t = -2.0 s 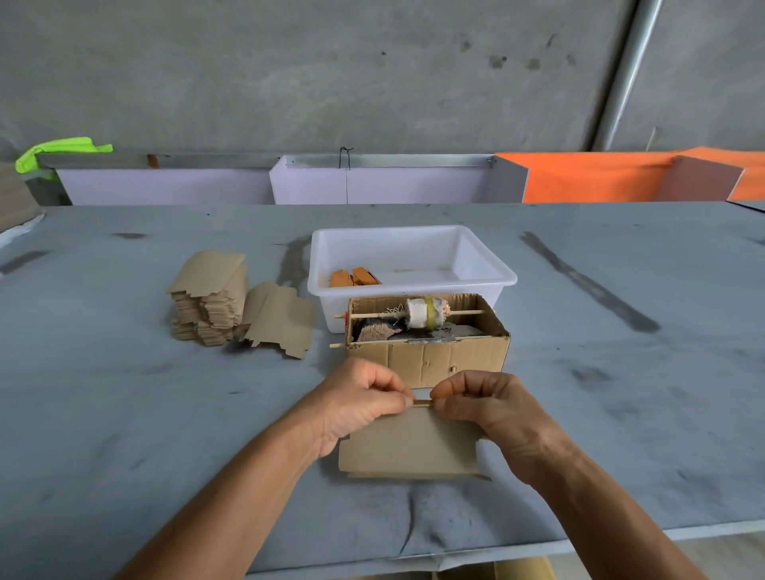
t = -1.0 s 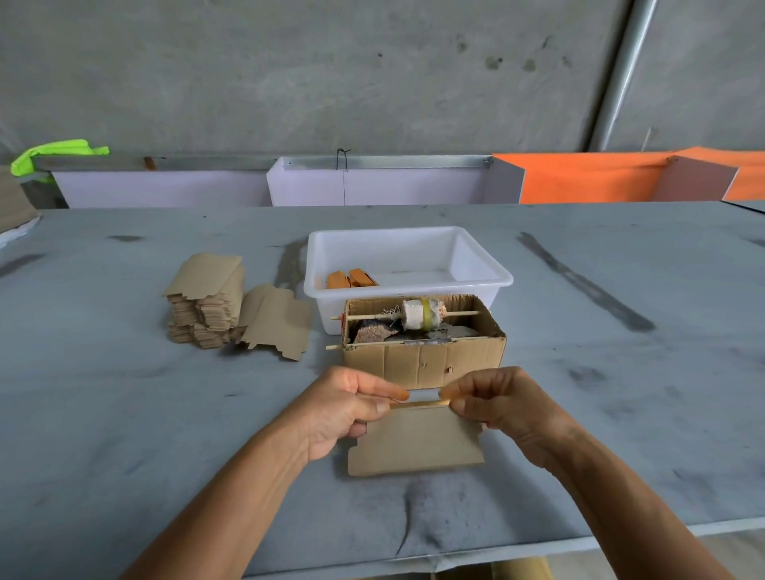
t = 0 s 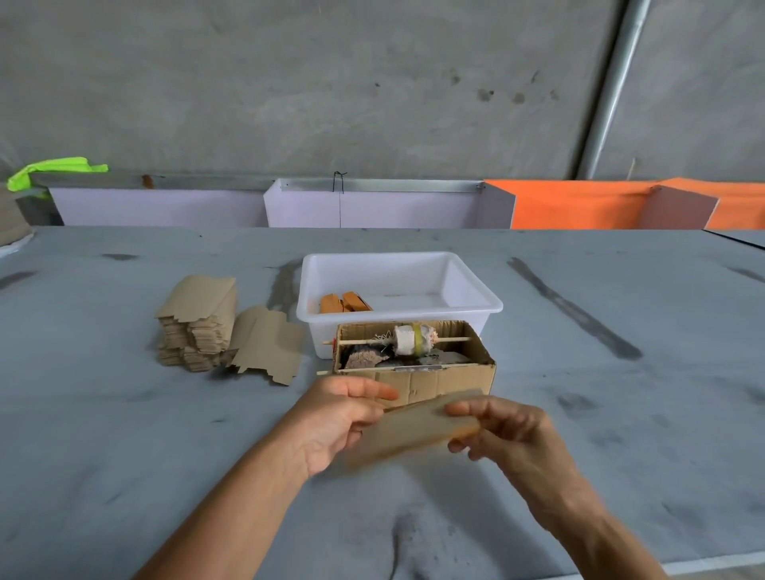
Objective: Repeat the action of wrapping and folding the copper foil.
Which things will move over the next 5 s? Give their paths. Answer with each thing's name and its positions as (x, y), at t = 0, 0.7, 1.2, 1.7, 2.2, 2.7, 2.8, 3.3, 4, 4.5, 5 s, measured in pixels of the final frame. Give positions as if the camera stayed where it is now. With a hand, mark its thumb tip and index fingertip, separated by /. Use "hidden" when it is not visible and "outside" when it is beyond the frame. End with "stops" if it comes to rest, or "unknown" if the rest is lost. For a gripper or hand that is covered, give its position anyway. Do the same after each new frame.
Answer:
copper foil cardboard box blank: (412, 428) (415, 366) (417, 361) (416, 369) (414, 366) (406, 378) (402, 377) (404, 377) (433, 409) (426, 398) (430, 404)
left hand: (384, 412)/(401, 396) (383, 372)/(387, 379) (391, 374)/(390, 379) (391, 386)/(391, 384) (394, 381)/(373, 360) (412, 393)/(387, 370) (407, 394)/(383, 371) (371, 380)/(377, 385) (401, 414)/(401, 412) (408, 418)/(401, 396) (420, 427)/(418, 414)
right hand: (459, 439)/(443, 418) (470, 379)/(468, 364) (451, 377)/(451, 376) (447, 389)/(459, 391) (445, 377)/(474, 342) (415, 392)/(434, 392) (423, 390)/(445, 399) (453, 391)/(445, 391) (457, 410)/(456, 389) (426, 428)/(419, 415) (425, 422)/(426, 429)

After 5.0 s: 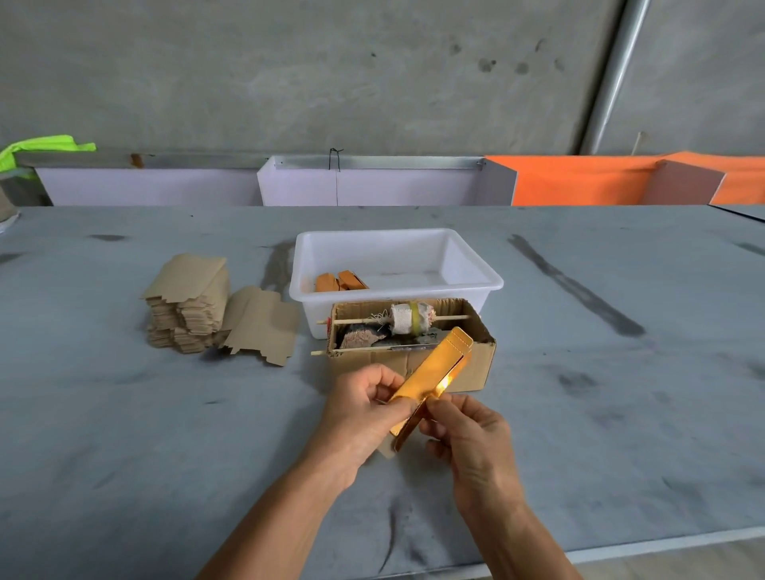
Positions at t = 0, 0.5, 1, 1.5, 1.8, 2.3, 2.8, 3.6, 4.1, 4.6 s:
copper foil cardboard box blank: (428, 383) (421, 382) (405, 374) (390, 382) (389, 384) (389, 383) (394, 384) (398, 376) stops
left hand: (418, 406)/(415, 393) (392, 407)/(393, 374) (399, 388)/(395, 384) (386, 393)/(381, 389) (384, 395)/(380, 393) (384, 393)/(379, 391) (389, 393)/(385, 388) (394, 387)/(383, 371) (396, 389)/(380, 376) (396, 389)/(381, 379)
right hand: (423, 401)/(424, 408) (440, 389)/(448, 393) (429, 393)/(427, 388) (443, 313)/(437, 324) (422, 325)/(441, 331) (417, 337)/(430, 320) (415, 336)/(422, 328) (425, 343)/(440, 323) (418, 352)/(443, 342) (424, 359)/(446, 350)

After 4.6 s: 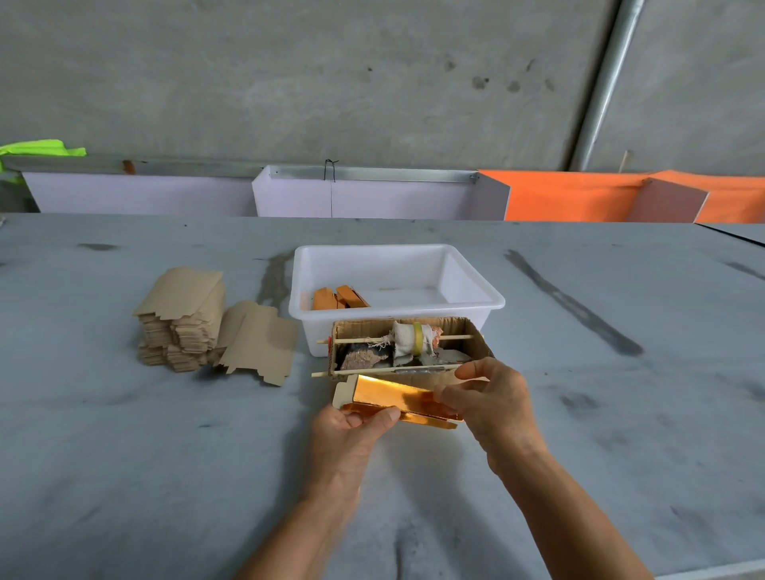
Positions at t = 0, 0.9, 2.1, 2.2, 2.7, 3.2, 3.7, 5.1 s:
copper foil cardboard box blank: (400, 401) (391, 392) (383, 410) (383, 412) (386, 403) stops
left hand: (400, 413)/(384, 402) (390, 405)/(384, 393) (395, 407)/(388, 406) (400, 409)/(386, 411) (393, 394)/(376, 398) stops
right hand: (429, 382)/(451, 373) (397, 408)/(408, 402) (394, 428)/(393, 412) (391, 433)/(394, 414) (384, 429)/(404, 423) (377, 440)/(380, 434) (377, 432)/(386, 436) (378, 425)/(381, 426)

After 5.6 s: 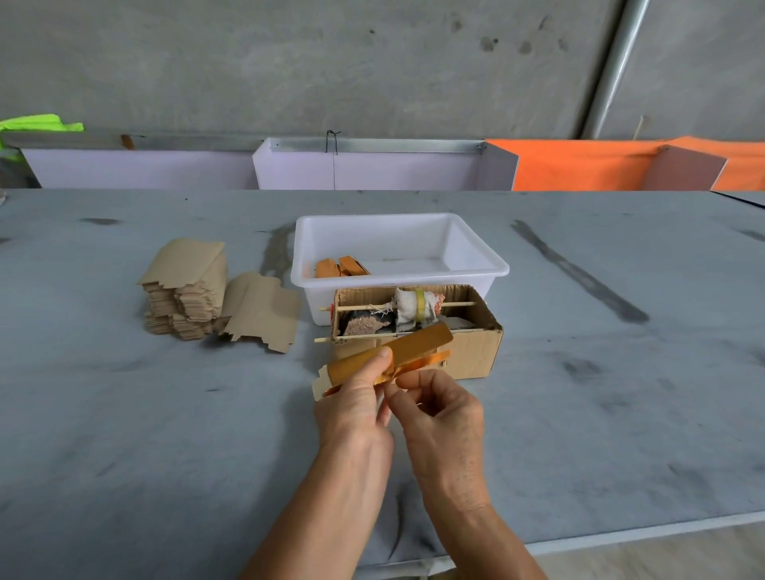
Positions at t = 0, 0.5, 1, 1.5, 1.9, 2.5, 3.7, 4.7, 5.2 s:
copper foil cardboard box blank: (386, 359) (394, 362) (390, 351) (398, 354) (399, 357) (398, 359) (417, 390) (406, 374) (400, 375)
left hand: (397, 349)/(384, 357) (402, 357)/(392, 361) (394, 344)/(381, 348) (396, 346)/(373, 356) (398, 351)/(385, 351) (402, 348)/(392, 352) (414, 387)/(414, 386) (399, 376)/(398, 373) (401, 378)/(406, 379)
right hand: (384, 386)/(384, 389) (389, 381)/(383, 397) (392, 378)/(393, 373) (391, 380)/(393, 380) (394, 372)/(393, 390) (389, 377)/(394, 380) (422, 376)/(431, 393) (405, 372)/(405, 395) (411, 383)/(406, 405)

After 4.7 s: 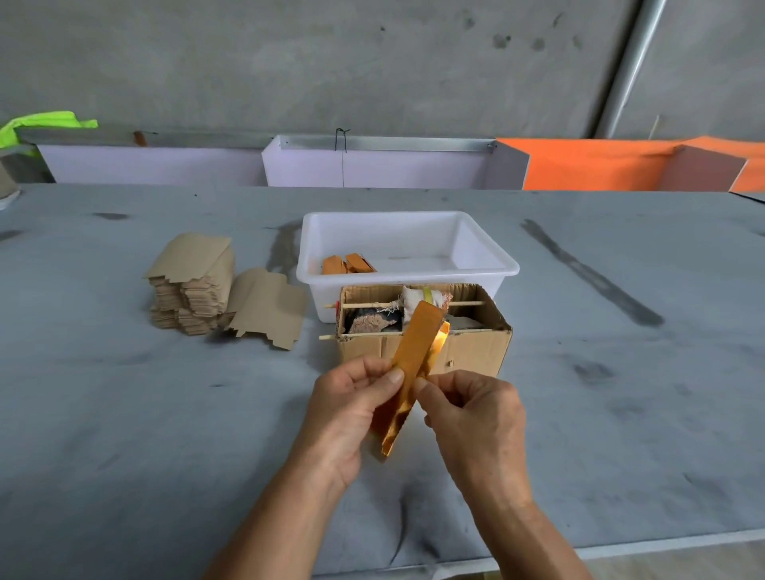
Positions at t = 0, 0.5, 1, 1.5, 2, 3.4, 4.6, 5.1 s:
copper foil cardboard box blank: (411, 373) (405, 375) (407, 362) (421, 371) (433, 367) (409, 378) (413, 360) (405, 362)
left hand: (404, 375)/(403, 372) (406, 377)/(411, 378) (397, 357)/(399, 356) (428, 382)/(414, 365) (420, 381)/(389, 353) (410, 382)/(398, 387) (415, 364)/(405, 371) (411, 366)/(401, 368)
right hand: (410, 371)/(410, 394) (416, 383)/(411, 405) (432, 372)/(414, 383) (425, 380)/(414, 392) (443, 363)/(461, 386) (431, 320)/(446, 306) (429, 336)/(447, 329) (432, 349)/(445, 345)

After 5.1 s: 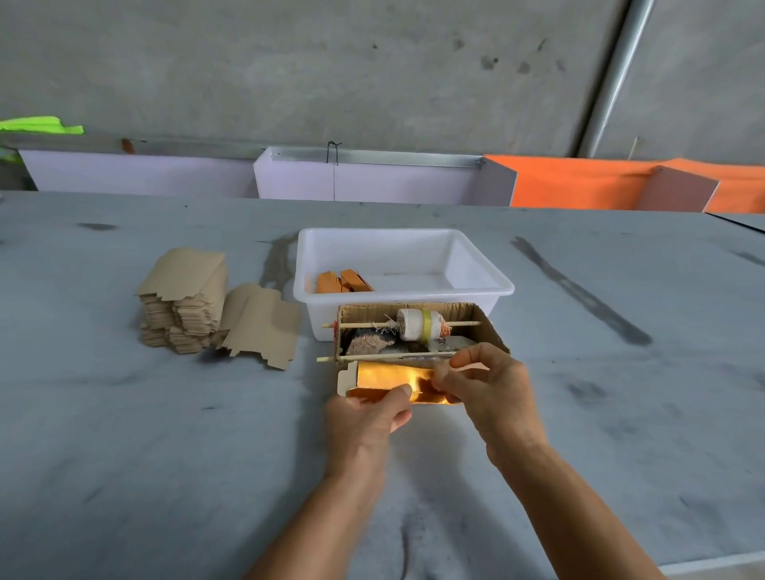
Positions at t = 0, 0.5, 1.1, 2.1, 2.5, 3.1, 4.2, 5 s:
copper foil cardboard box blank: (404, 384) (394, 389) (391, 386) (390, 386) (389, 392) (379, 399) (381, 375) (405, 381)
left hand: (410, 388)/(400, 390) (399, 396)/(390, 386) (403, 390)/(397, 381) (398, 389)/(395, 381) (399, 395)/(398, 388) (397, 396)/(388, 394) (390, 372)/(384, 381) (410, 381)/(389, 381)
right hand: (432, 371)/(445, 368) (438, 375)/(436, 368) (403, 396)/(406, 384) (395, 406)/(394, 379) (395, 409)/(395, 382) (380, 418)/(379, 394) (391, 404)/(432, 387) (408, 395)/(420, 390)

